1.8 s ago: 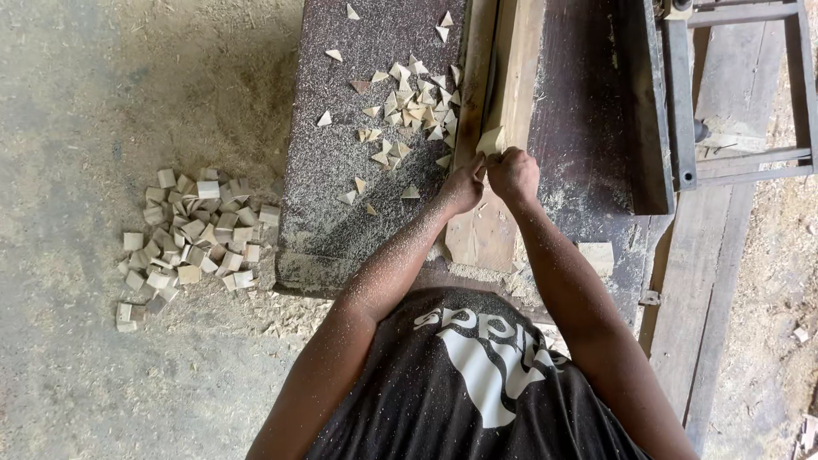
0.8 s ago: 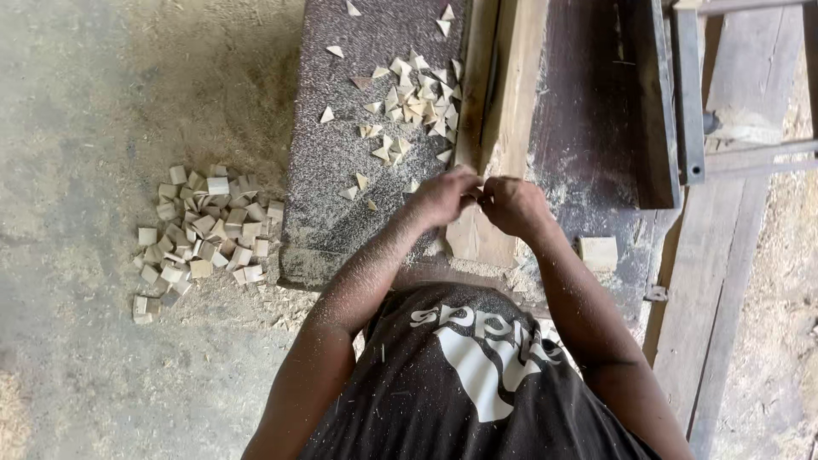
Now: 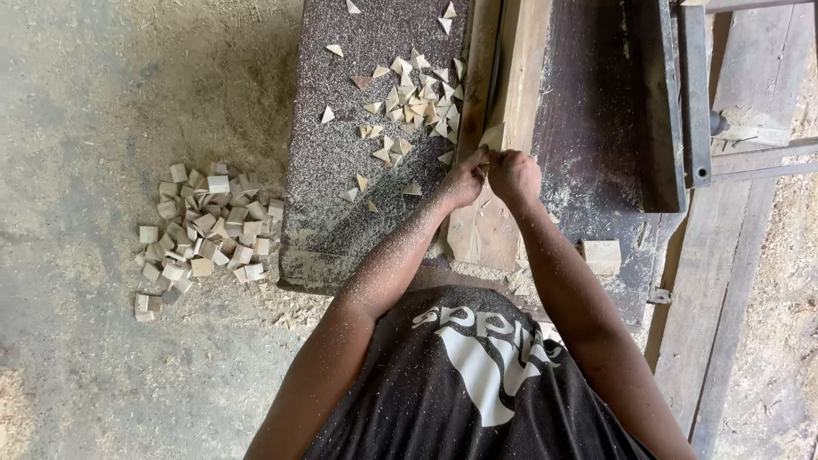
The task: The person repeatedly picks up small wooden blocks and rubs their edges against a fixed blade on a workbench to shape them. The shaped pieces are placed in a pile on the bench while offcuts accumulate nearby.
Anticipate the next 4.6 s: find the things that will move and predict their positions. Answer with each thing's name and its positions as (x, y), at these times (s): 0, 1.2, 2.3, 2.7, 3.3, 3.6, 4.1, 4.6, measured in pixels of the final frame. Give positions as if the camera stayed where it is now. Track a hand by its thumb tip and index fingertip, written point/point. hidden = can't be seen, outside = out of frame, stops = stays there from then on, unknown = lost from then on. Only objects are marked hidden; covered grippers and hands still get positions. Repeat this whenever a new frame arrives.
small wooden block: (492, 138) (641, 432) hidden hidden hidden hidden hidden hidden
small wooden block: hidden (627, 299) (494, 144) (498, 142) (500, 88) (478, 224) (490, 175) (501, 143)
left hand: (476, 174)/(482, 152) (593, 294)/(611, 276) (484, 179)/(488, 154) (490, 174)/(493, 150) (473, 198)/(472, 168) (464, 216)/(477, 203) (475, 184)/(476, 176) (489, 173)/(495, 152)
right hand: (491, 150)/(498, 175) (641, 435)/(641, 455) (498, 154)/(505, 168) (500, 154)/(509, 162) (498, 103)/(509, 111) (487, 209)/(496, 217) (491, 192)/(497, 207) (497, 156)/(508, 174)

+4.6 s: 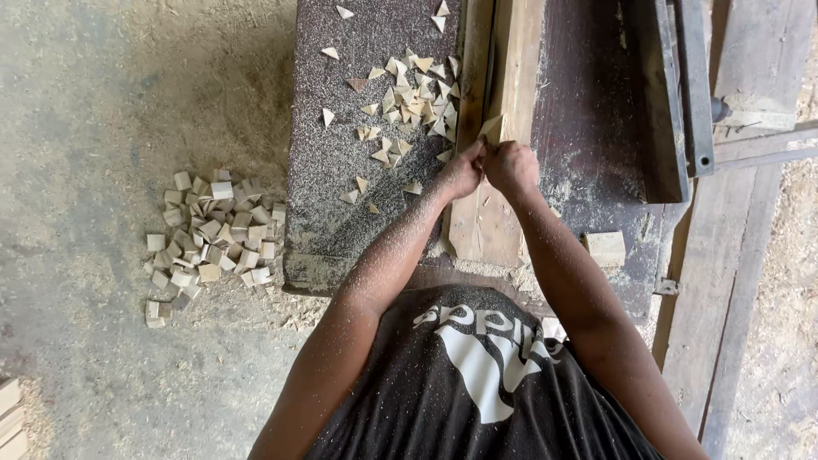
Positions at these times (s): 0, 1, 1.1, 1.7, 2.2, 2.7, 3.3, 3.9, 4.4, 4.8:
small wooden block: (491, 132) (530, 251) (580, 317) hidden hidden hidden hidden hidden hidden hidden
small wooden block: (605, 249) (605, 249) (605, 249) (603, 246) (488, 170) (487, 135) (495, 107) (477, 189) (489, 142) (490, 124)
left hand: (480, 162)/(487, 140) (495, 238)/(506, 197) (510, 243)/(521, 214) (600, 263)/(605, 241) (450, 187)/(447, 173) (480, 179)/(478, 141) (480, 177)/(477, 142) (467, 185)/(473, 179) (471, 177)/(481, 156) (481, 154)/(490, 141)
right hand: (487, 145)/(499, 163) (544, 269)/(542, 273) (581, 325)/(580, 329) (605, 325)/(609, 320) (499, 189)/(501, 204) (490, 143)/(497, 155) (493, 110)/(504, 116) (484, 204)/(495, 194) (491, 157)/(496, 176) (487, 132)/(498, 149)

